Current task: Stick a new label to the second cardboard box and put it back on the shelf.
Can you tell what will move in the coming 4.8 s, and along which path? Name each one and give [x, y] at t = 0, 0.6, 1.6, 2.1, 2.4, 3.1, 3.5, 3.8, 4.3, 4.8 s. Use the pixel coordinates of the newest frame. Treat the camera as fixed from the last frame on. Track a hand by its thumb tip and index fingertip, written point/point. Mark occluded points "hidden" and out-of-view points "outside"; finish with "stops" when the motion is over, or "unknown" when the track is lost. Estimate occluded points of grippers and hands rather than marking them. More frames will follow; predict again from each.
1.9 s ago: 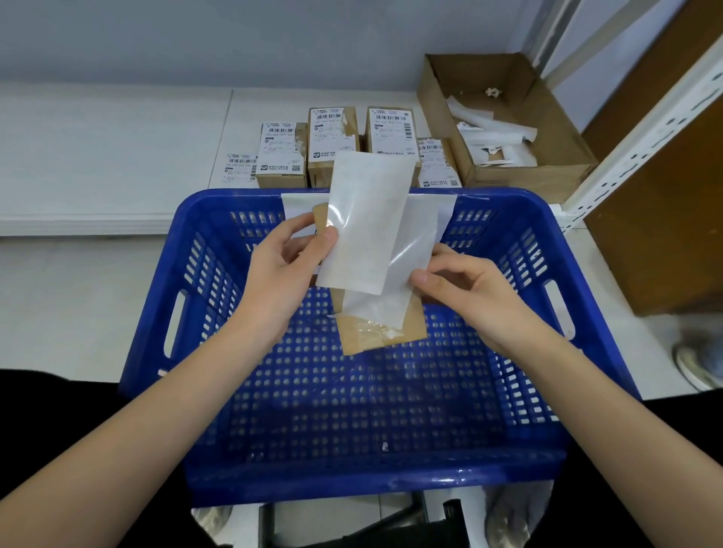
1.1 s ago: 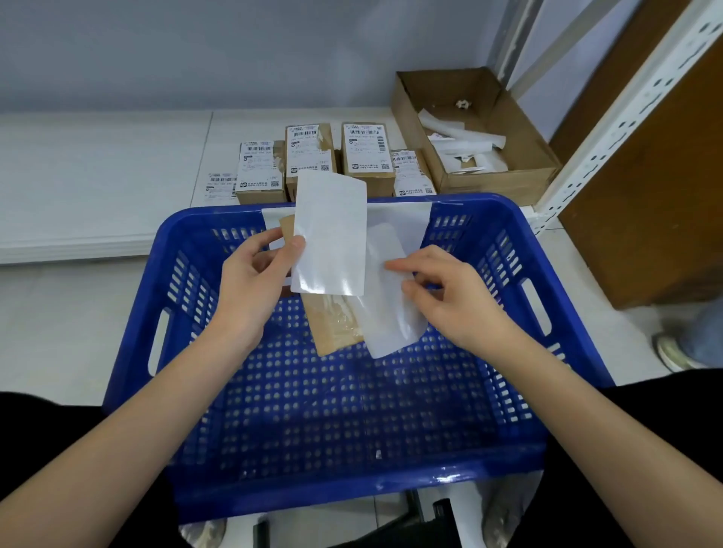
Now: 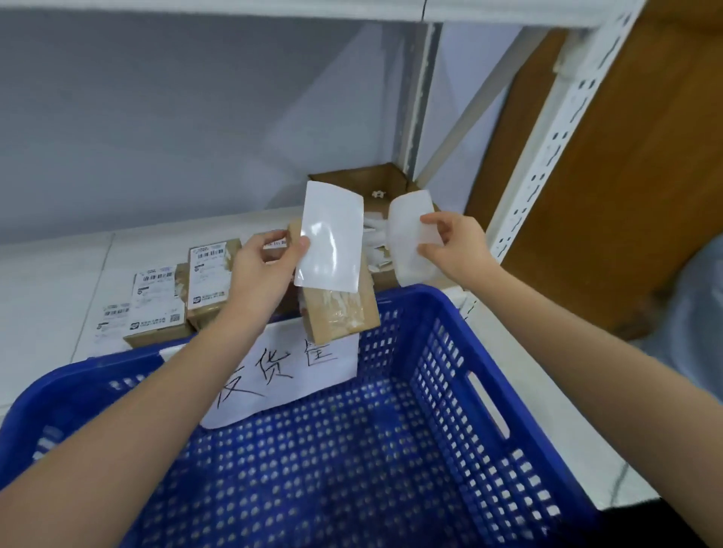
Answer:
white shipping label: [331, 237] [366, 203] [343, 231] [331, 272] [293, 324] [246, 432] [237, 422] [230, 416] [217, 428] [213, 420]
small taped cardboard box: [334, 282] [370, 241] [345, 269] [335, 314] [302, 373] [250, 502] [261, 488] [272, 467] [289, 446] [270, 442]
left hand: [304, 236]/[288, 228] [345, 199]/[333, 203] [319, 224]/[304, 224] [302, 269]/[289, 264] [258, 323]/[253, 320] [195, 437]/[202, 416] [190, 425]/[204, 415] [185, 419]/[204, 419] [180, 416]/[199, 437] [183, 449]/[171, 501]
right hand: [419, 242]/[421, 214] [411, 241]/[412, 227] [398, 266]/[398, 267] [376, 275]/[363, 257] [337, 348]/[320, 323] [277, 498]/[272, 435] [286, 463]/[291, 404] [303, 441]/[283, 415] [303, 431]/[281, 445] [257, 433]/[264, 434]

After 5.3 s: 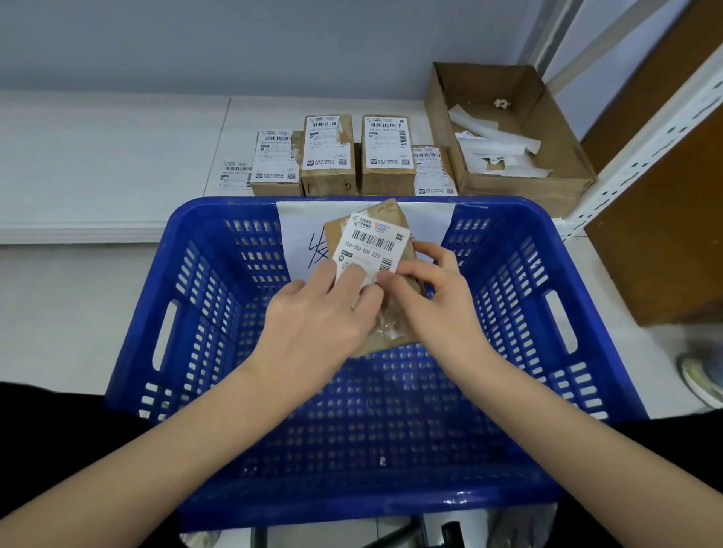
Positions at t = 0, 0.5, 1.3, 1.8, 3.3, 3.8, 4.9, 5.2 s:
white shipping label: [364, 260] [362, 284] [343, 298] [324, 300] [360, 288] [360, 290] [365, 299] [367, 301]
small taped cardboard box: [378, 280] [381, 283] [387, 264] [415, 252] [360, 291] [360, 293] [364, 301] [366, 302]
left hand: [344, 281]/[343, 295] [346, 234]/[328, 254] [328, 283]/[330, 292] [306, 291]/[311, 299] [337, 281]/[341, 285] [337, 286]/[340, 287] [338, 296]/[339, 296] [341, 297]/[340, 298]
right hand: [376, 273]/[374, 271] [384, 275]/[378, 275] [395, 297]/[379, 283] [423, 267]/[422, 249] [388, 297]/[387, 306] [390, 299]/[389, 312] [390, 305]/[397, 322] [389, 307]/[405, 322]

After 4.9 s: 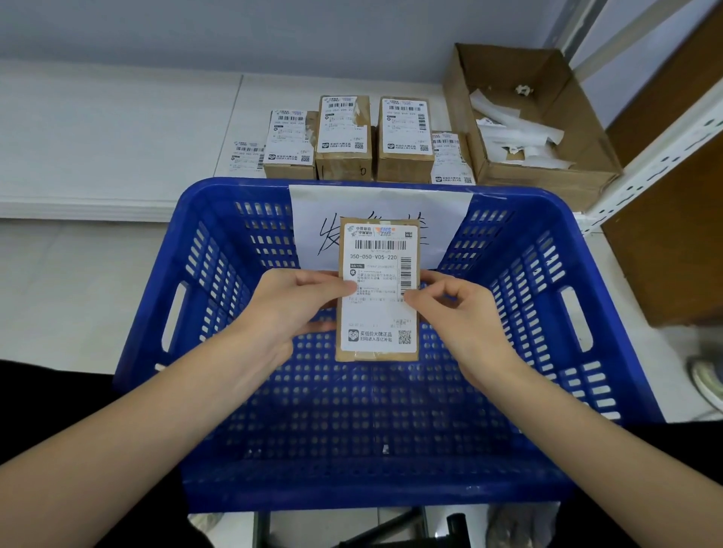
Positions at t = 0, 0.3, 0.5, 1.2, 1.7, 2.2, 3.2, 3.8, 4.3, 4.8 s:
white shipping label: [380, 288] [382, 290] [382, 289] [372, 283] [367, 269] [374, 274] [367, 289] [366, 280] [385, 254] [396, 250]
small taped cardboard box: [378, 290] [381, 291] [381, 290] [371, 286] [367, 274] [374, 276] [363, 291] [366, 283] [386, 259] [396, 252]
left hand: [353, 284]/[354, 284] [355, 286]/[355, 286] [355, 286]/[355, 286] [347, 275]/[347, 274] [342, 262]/[341, 264] [348, 266]/[343, 271] [376, 279]/[378, 234] [386, 271]/[340, 201] [412, 321]/[406, 256] [378, 276]/[367, 239]
right hand: [406, 295]/[412, 313] [404, 298]/[421, 314] [404, 295]/[418, 310] [385, 312]/[411, 264] [381, 315]/[409, 242] [401, 283]/[410, 256] [384, 292]/[380, 277] [391, 284]/[389, 266] [417, 261]/[403, 249] [425, 259]/[414, 250]

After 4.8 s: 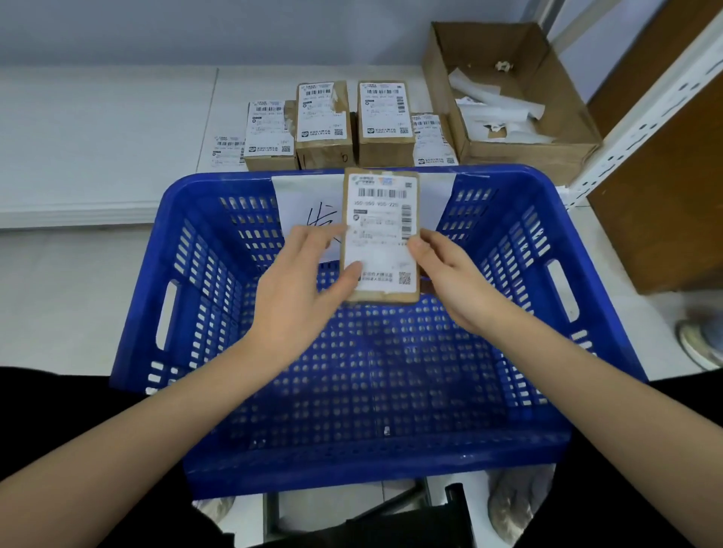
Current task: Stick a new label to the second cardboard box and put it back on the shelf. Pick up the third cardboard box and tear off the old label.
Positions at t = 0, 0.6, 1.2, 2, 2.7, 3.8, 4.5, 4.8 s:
white shipping label: [381, 234] [396, 257] [372, 240] [330, 144] [308, 74] [301, 110] [270, 271] [266, 296]
small taped cardboard box: [381, 236] [396, 258] [372, 241] [327, 155] [306, 86] [304, 124] [268, 282] [265, 306]
small labeled cardboard box: [385, 119] [385, 119] [385, 119] [385, 119] [380, 116] [381, 125] [340, 267] [322, 298]
left hand: [361, 259]/[350, 224] [371, 288]/[368, 204] [366, 267]/[353, 210] [357, 181]/[289, 141] [336, 102]/[273, 74] [337, 143]/[263, 110] [299, 289]/[249, 252] [293, 312]/[248, 282]
right hand: [409, 241]/[399, 233] [426, 214]/[430, 217] [395, 236]/[410, 206] [374, 139]/[376, 143] [359, 114]/[393, 91] [348, 148]/[388, 108] [318, 287]/[346, 251] [302, 312]/[328, 286]

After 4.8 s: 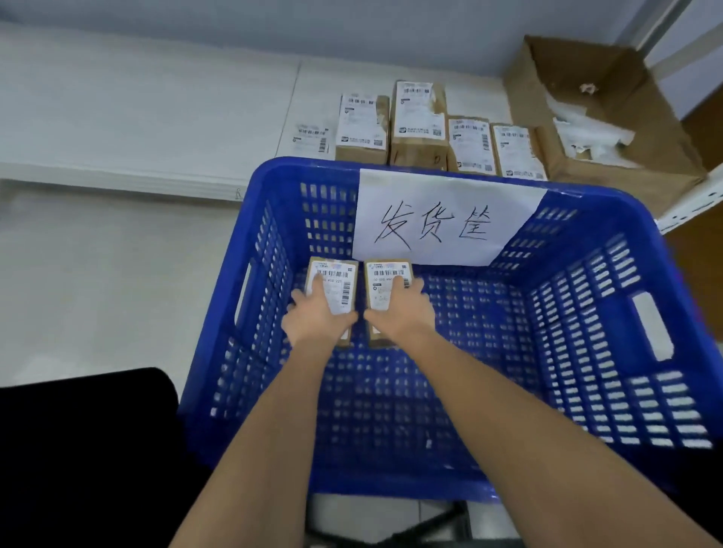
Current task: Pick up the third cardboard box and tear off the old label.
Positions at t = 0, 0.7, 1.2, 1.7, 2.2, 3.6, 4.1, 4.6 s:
white shipping label: [332, 289] [317, 284] [312, 285] [312, 281] [311, 278] hidden hidden hidden
small taped cardboard box: [330, 299] [316, 292] [311, 292] [311, 288] [310, 285] hidden hidden hidden
small labeled cardboard box: [389, 299] [360, 297] [351, 296] [351, 292] [350, 289] [353, 295] stops
left hand: [359, 309]/[315, 273] [332, 306]/[303, 276] [321, 294]/[302, 276] [322, 307]/[319, 282] [321, 303]/[316, 280] [383, 141]/[371, 110] [373, 136]/[362, 108] [391, 125]/[364, 100]
right hand: [367, 311]/[394, 288] [340, 309]/[370, 295] [343, 307]/[364, 288] [351, 319]/[347, 290] [353, 313]/[353, 281] [415, 121]/[432, 110] [387, 122]/[423, 105] [405, 121]/[439, 102]

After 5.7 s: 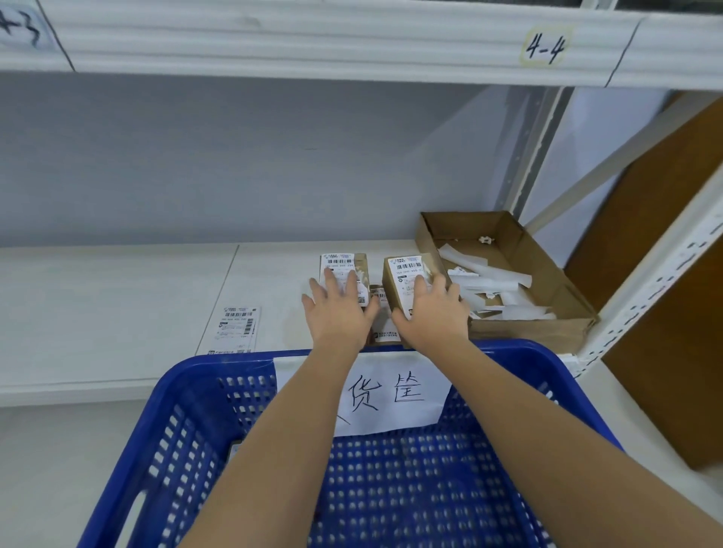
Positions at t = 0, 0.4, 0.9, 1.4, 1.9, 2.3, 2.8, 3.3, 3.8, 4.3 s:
cardboard box with torn label: [411, 290] [424, 315] [413, 397] [389, 490] [397, 507] [384, 528] [381, 529] [382, 543] [381, 533] [382, 532]
left hand: [374, 293]/[349, 266] [382, 333]/[373, 280] [377, 420]/[358, 333] outside/[335, 405] outside/[339, 464] outside/[331, 488] outside/[322, 499] outside/[324, 523] outside/[323, 514] outside/[333, 496]
right hand: [392, 302]/[419, 273] [419, 346]/[437, 296] [427, 459]/[424, 367] outside/[390, 463] outside/[383, 511] outside outside outside outside outside

